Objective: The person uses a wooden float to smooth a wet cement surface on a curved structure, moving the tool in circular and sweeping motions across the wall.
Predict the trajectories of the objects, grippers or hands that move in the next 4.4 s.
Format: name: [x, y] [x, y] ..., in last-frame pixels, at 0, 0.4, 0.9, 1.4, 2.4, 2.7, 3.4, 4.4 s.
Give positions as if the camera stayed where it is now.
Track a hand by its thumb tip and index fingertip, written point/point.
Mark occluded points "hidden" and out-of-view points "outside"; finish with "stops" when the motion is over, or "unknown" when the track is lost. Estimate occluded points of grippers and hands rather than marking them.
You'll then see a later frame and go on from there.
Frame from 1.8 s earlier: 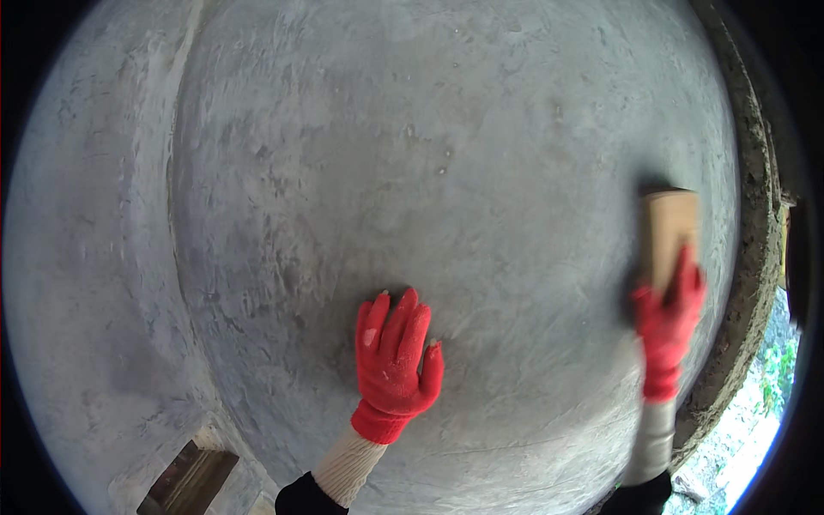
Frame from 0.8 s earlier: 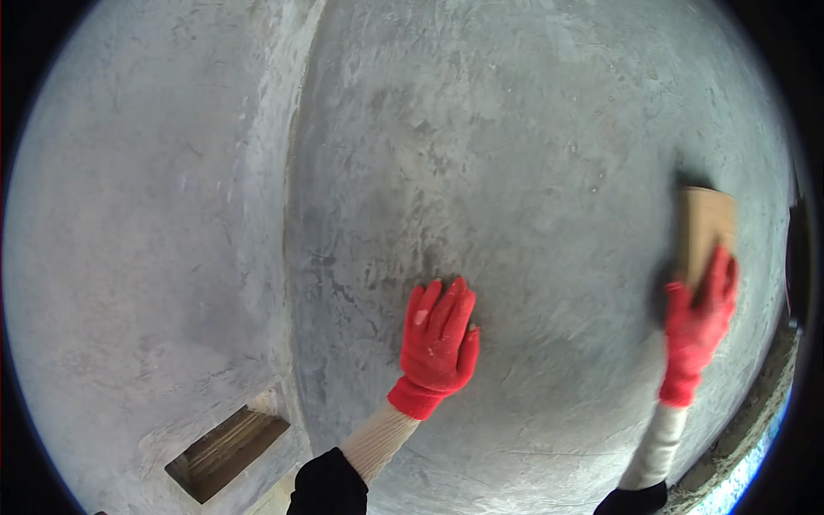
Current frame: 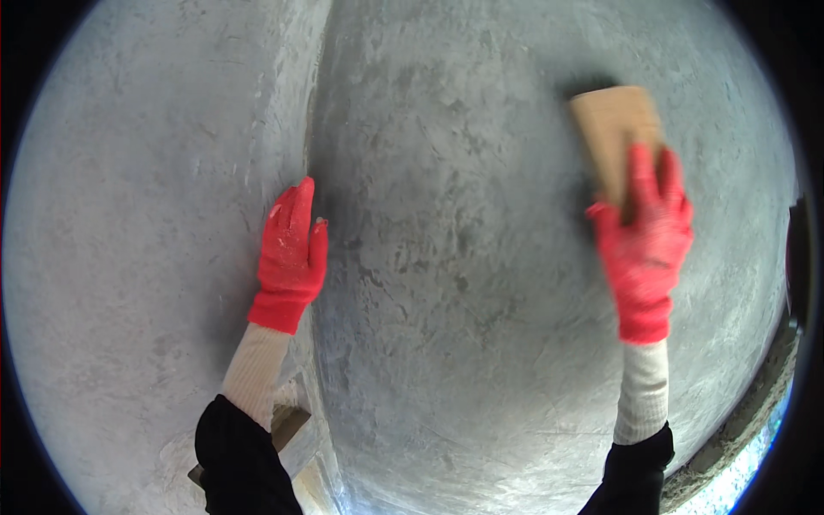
wooden float block: [623, 148] [456, 153] [417, 104] [529, 101] [719, 293] [707, 295] [710, 292] [711, 356]
left hand: [322, 220]/[308, 178] [332, 229]/[307, 180] [326, 248]/[277, 190] [319, 244]/[276, 187] [524, 299]/[527, 252] unknown
right hand: [588, 215]/[603, 147] [484, 222]/[471, 147] [416, 173]/[414, 110] [503, 183]/[519, 112] [685, 342]/[729, 301] [672, 357]/[712, 308] [678, 349]/[716, 302] [691, 399]/[724, 365]

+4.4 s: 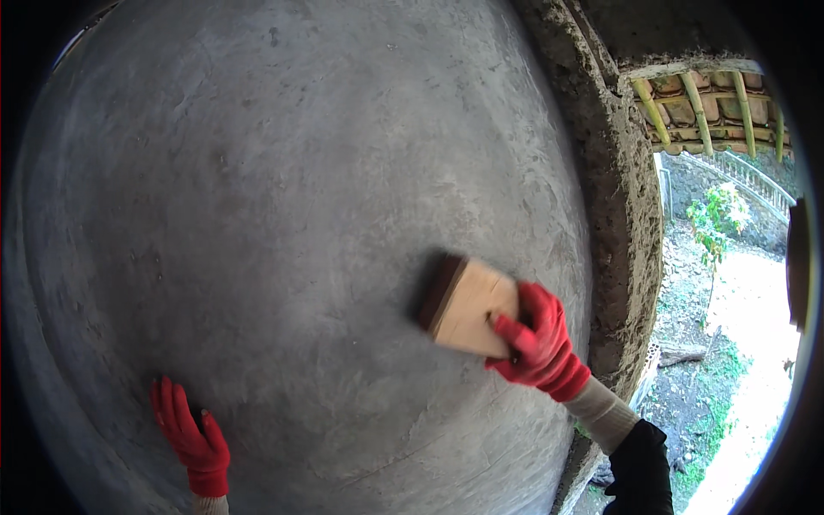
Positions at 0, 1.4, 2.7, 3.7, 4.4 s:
wooden float block: [474, 306] [518, 267] [434, 294] [216, 311] [212, 428]
right hand: [493, 356]/[490, 310] [523, 313]/[536, 270] [459, 338]/[450, 295] [273, 362]/[210, 319] [263, 448]/[203, 435]

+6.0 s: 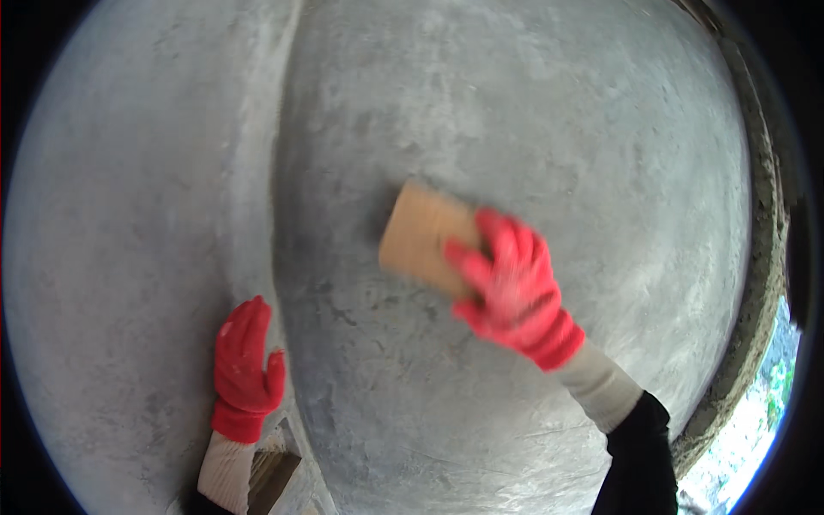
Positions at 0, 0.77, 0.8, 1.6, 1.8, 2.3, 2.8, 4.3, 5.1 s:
wooden float block: [436, 242] [630, 329] [647, 310] [708, 310] [724, 266] [736, 182] [747, 131] [695, 244] [677, 228]
left hand: [276, 351]/[262, 305] [546, 343]/[552, 300] [558, 341]/[565, 297] [625, 338]/[633, 309] [625, 338]/[632, 309] [620, 344]/[625, 316] [625, 345]/[634, 318] [628, 340]/[637, 313] [631, 351]/[649, 325]
right hand: [457, 314]/[441, 264] [615, 372]/[642, 332] [630, 359]/[662, 314] [686, 341]/[719, 312] [709, 290]/[735, 265] [732, 206]/[748, 185] [743, 136]/[753, 124] [688, 285]/[705, 235] [669, 271]/[688, 221]

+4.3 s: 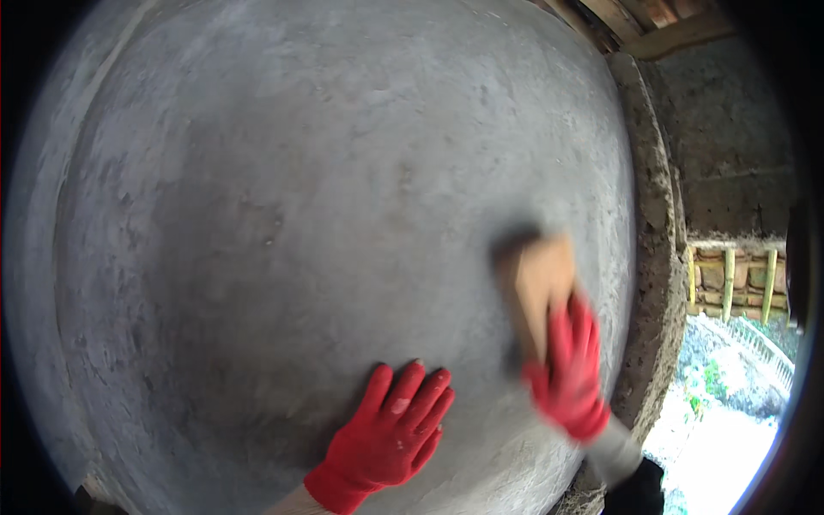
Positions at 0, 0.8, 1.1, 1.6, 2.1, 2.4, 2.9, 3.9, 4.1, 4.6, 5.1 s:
wooden float block: [541, 296] [501, 279] [510, 106] [497, 115] [441, 267] [456, 108] [381, 44] [274, 238] [279, 214] [214, 316] [212, 180]
left hand: [435, 428]/[443, 394] [434, 444]/[454, 416] [389, 437]/[388, 398] [254, 367]/[228, 311] [256, 380]/[236, 328] [260, 388]/[243, 340] [268, 400]/[250, 354] [341, 378]/[301, 299] [340, 289]/[299, 198] [256, 362]/[232, 290] [230, 255]/[214, 165]
right hand: [532, 350]/[556, 284] [495, 337]/[518, 269] [496, 149]/[528, 104] [476, 177]/[506, 121] [429, 340]/[454, 265] [437, 166]/[474, 109] [358, 101]/[391, 42] [299, 315]/[289, 251] [358, 316]/[339, 269] [386, 340]/[380, 299] [391, 341]/[382, 304]

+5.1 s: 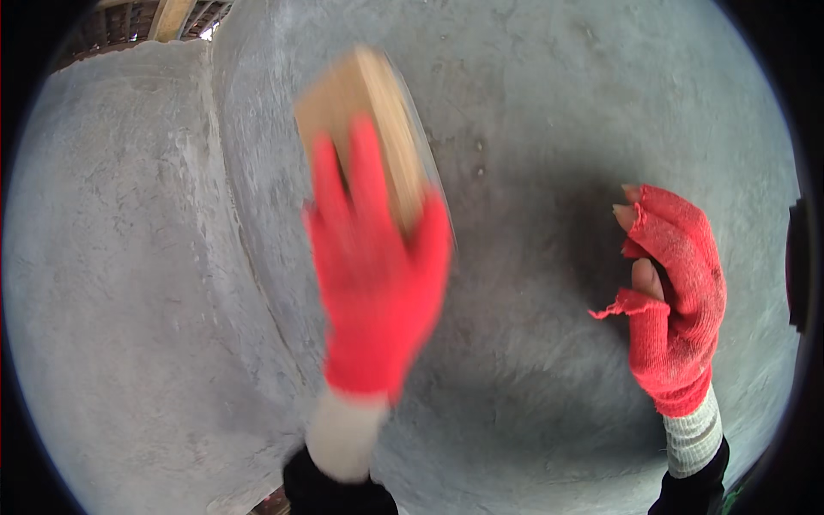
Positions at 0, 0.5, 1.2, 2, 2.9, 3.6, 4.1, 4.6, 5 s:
wooden float block: [369, 154] [319, 104] [362, 267] [279, 173] [298, 311] [254, 232] [399, 305] [663, 180] [739, 337]
left hand: [429, 216]/[361, 140] [365, 129]/[297, 91] [394, 295]/[338, 236] [311, 200]/[265, 163] [328, 331]/[283, 293] [272, 255]/[238, 227] [431, 368]/[384, 314] [593, 400]/[556, 290] [516, 357]/[488, 301]
right hand: [638, 260]/[617, 212] [642, 265]/[619, 217] [640, 274]/[620, 229] [629, 286]/[622, 240] [634, 283]/[630, 248] [625, 283]/[607, 255] [510, 381]/[491, 328] [685, 254]/[715, 137] [749, 367]/[768, 321]

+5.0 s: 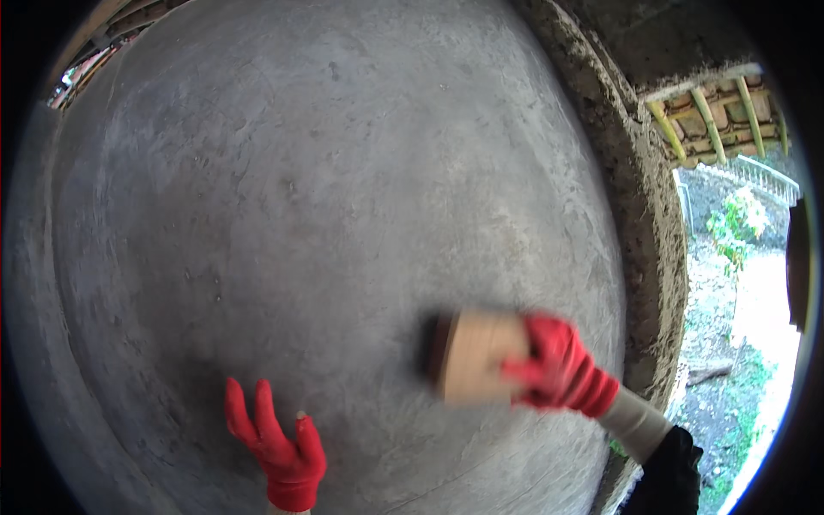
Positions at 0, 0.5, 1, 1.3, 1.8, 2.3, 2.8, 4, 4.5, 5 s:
wooden float block: [487, 355] [515, 371] [498, 263] [531, 53] [517, 59] [373, 131] [306, 332] [196, 311] [189, 416] [152, 411]
left hand: [293, 419]/[256, 381] [305, 416]/[267, 385] [309, 419]/[276, 390] [311, 416]/[278, 386] [316, 414]/[282, 386] [309, 427]/[262, 406] [282, 427]/[232, 399] [214, 471]/[168, 446] [204, 478]/[162, 458] [222, 497]/[178, 474]
right hand: [518, 369]/[506, 336] [546, 377]/[527, 364] [530, 288]/[514, 247] [516, 82]/[532, 43] [512, 93]/[524, 48] [429, 177]/[402, 117] [375, 341]/[308, 301] [257, 325]/[204, 288] [227, 410]/[179, 382] [187, 392]/[139, 368]

